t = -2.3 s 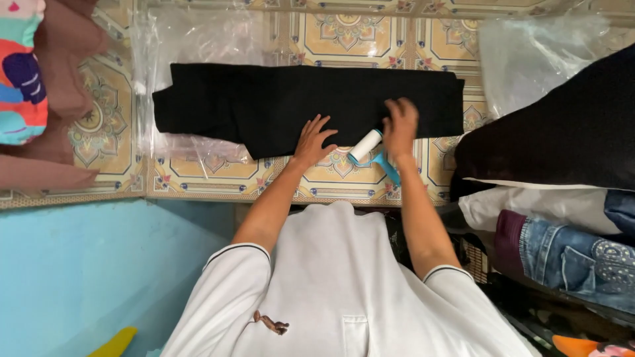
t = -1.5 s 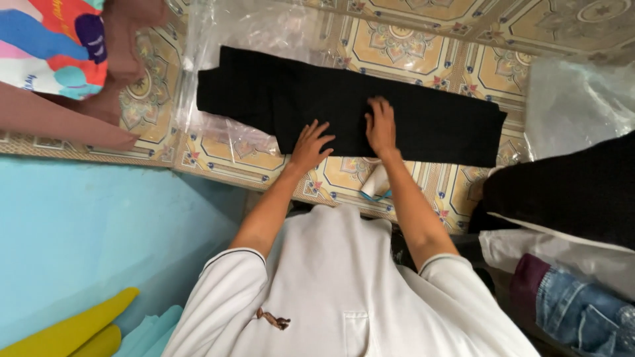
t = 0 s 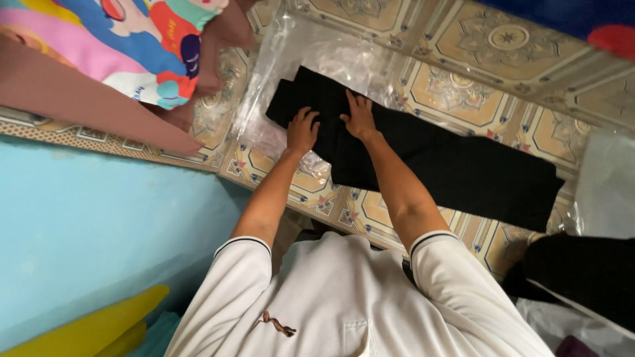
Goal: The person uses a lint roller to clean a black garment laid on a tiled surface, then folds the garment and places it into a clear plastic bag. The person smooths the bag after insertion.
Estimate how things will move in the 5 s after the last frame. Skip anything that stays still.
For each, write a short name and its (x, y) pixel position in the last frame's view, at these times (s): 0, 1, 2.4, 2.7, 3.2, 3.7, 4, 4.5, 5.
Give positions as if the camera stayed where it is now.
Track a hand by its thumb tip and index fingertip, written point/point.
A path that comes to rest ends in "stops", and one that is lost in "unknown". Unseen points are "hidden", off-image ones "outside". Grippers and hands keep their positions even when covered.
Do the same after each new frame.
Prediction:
black pants: (402, 151) (419, 165) (419, 160) stops
blue and white lint roller: (440, 237) (440, 237) (407, 164) (382, 134) (342, 106) (316, 89) (337, 124) (362, 116) (379, 176)
left hand: (318, 122)/(319, 113) (350, 155)/(352, 148) (390, 181)/(397, 174) (366, 159)/(366, 156) (346, 150)/(333, 131) (333, 146)/(315, 125) (320, 142)/(313, 123) (339, 153)/(334, 127) (344, 152)/(344, 126)
right hand: (341, 113)/(348, 89) (390, 177)/(408, 170) (401, 171)/(409, 165) (389, 142)/(396, 130) (354, 116)/(358, 100) (331, 108)/(331, 91) (351, 140)/(350, 128) (360, 133)/(368, 120) (375, 199)/(379, 177)

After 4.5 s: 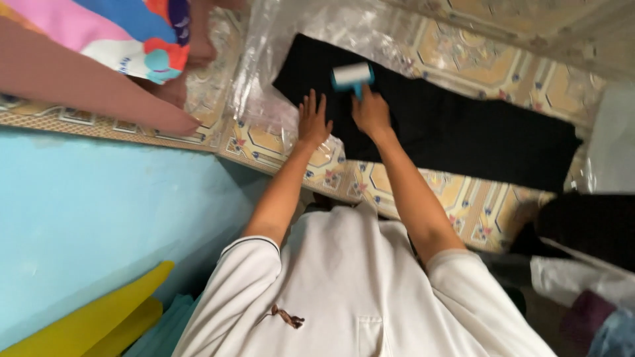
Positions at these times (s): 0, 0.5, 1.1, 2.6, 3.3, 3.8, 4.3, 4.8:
black pants: (422, 124) (422, 124) (422, 124) (403, 112) (398, 114) stops
blue and white lint roller: (354, 79) (374, 142) (385, 134) (376, 139) (376, 139) (376, 139) (387, 121) (394, 141)
left hand: (331, 122)/(324, 94) (337, 120)/(335, 92) (356, 127)/(348, 98) (381, 142)/(365, 107) (377, 141)/(370, 105) (378, 139)/(369, 106) (364, 135)/(361, 107) (365, 133)/(361, 104)
right hand: (353, 98)/(360, 84) (371, 167)/(375, 144) (380, 160)/(388, 137) (461, 155)/(459, 157) (468, 144)/(491, 140) (405, 147)/(426, 133) (377, 134)/(383, 132) (380, 144)/(376, 150)

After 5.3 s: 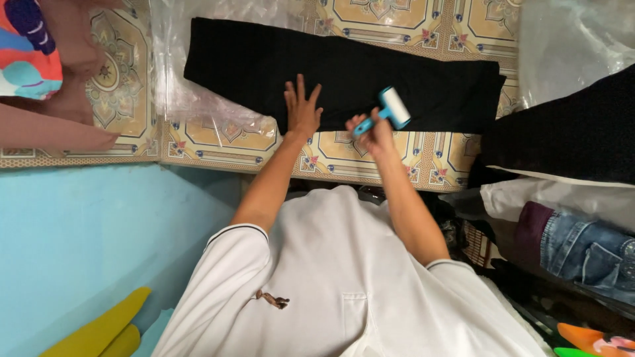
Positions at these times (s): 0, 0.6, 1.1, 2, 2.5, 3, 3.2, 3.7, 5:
black pants: (339, 83) (339, 83) (339, 83) (346, 60) (348, 48) (356, 70) (349, 75) stops
blue and white lint roller: (389, 111) (411, 106) (387, 101) (352, 139) (352, 139) (352, 139) (352, 139) (352, 139) (289, 102)
left hand: (321, 109)/(318, 85) (342, 129)/(352, 104) (328, 112)/(333, 102) (298, 109)/(305, 90) (281, 41)/(288, 39) (293, 27)/(292, 5) (298, 85)/(290, 66) (297, 111)/(284, 89) (240, 107)/(225, 102)
right hand: (373, 109)/(362, 116) (404, 100)/(391, 109) (400, 125)/(399, 113) (382, 79)/(377, 73) (401, 55)/(403, 53) (401, 37)/(414, 4) (363, 92)/(366, 67) (348, 144)/(360, 123) (308, 112)/(297, 98)

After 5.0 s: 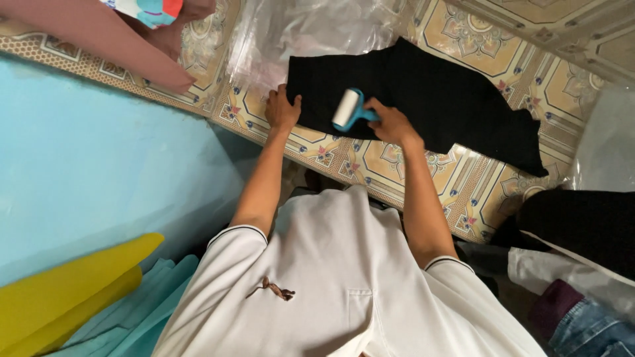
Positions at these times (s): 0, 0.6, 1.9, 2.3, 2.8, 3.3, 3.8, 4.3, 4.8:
black pants: (412, 99) (412, 99) (406, 82) (429, 90) (435, 98) stops
blue and white lint roller: (354, 111) (406, 112) (410, 85) (422, 84) (464, 104) (394, 72) (390, 100) (387, 98) (358, 73)
left hand: (300, 96)/(286, 87) (311, 99)/(297, 80) (309, 38)/(295, 27) (372, 40)/(385, 19) (379, 96)/(376, 70) (377, 116)/(368, 91) (359, 111)/(357, 93) (353, 108)/(352, 82) (339, 102)/(324, 72)
right hand: (369, 126)/(364, 110) (405, 131)/(410, 115) (412, 107)/(419, 97) (423, 108)/(433, 97) (465, 130)/(474, 118) (394, 91)/(401, 79) (389, 111)/(396, 106) (385, 116)/(391, 105) (364, 95)/(366, 75)

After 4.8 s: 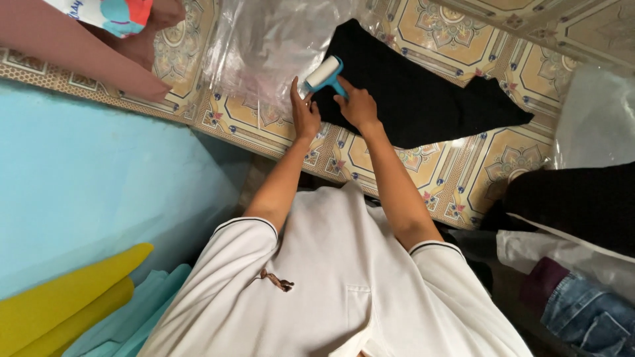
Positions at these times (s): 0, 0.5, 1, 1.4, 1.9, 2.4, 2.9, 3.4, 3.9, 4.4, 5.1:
black pants: (403, 97) (403, 97) (403, 97) (403, 97) (403, 97) (403, 97) (403, 99) (402, 94) (424, 104) (413, 103) (389, 93)
blue and white lint roller: (327, 77) (381, 91) (395, 89) (412, 67) (396, 151) (386, 164) stops
left hand: (313, 106)/(295, 78) (320, 108)/(326, 81) (361, 110)/(354, 84) (375, 135)/(369, 94) (375, 119)/(382, 111) (371, 112)/(373, 103) (396, 135)/(412, 114) (393, 114)/(395, 104) (408, 136)/(411, 119) (422, 140)/(426, 137) (422, 115)/(420, 95)
right hand: (336, 98)/(336, 78) (382, 112)/(384, 94) (382, 110)/(393, 92) (406, 94)/(425, 79) (401, 167)/(403, 156) (411, 148)/(409, 143) (448, 140)/(434, 135) (459, 112)/(448, 106) (498, 126)/(505, 134) (495, 139)/(516, 143) (444, 138)/(469, 122)

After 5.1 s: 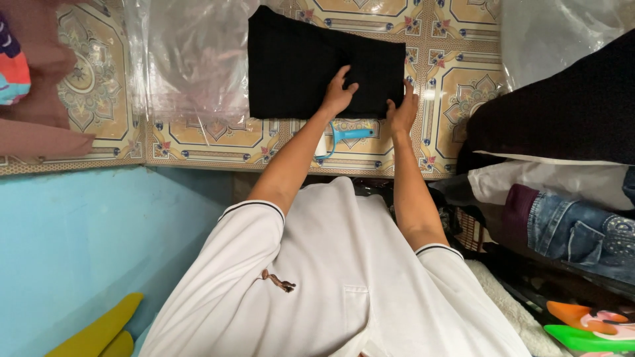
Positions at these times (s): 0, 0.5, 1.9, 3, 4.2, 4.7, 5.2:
blue and white lint roller: (333, 139) (337, 143) (361, 50) (381, 100) (428, 106) stops
left hand: (358, 84)/(351, 65) (350, 98)/(353, 81) (335, 107)/(331, 82) (342, 111)/(349, 94) (329, 114)/(335, 93) (301, 99)/(288, 80) (268, 68)/(262, 66)
right hand: (388, 100)/(406, 77) (357, 149)/(352, 138) (363, 70)/(370, 54) (379, 122)/(384, 108) (389, 103)/(411, 92) (386, 90)/(401, 81) (379, 93)/(409, 71)

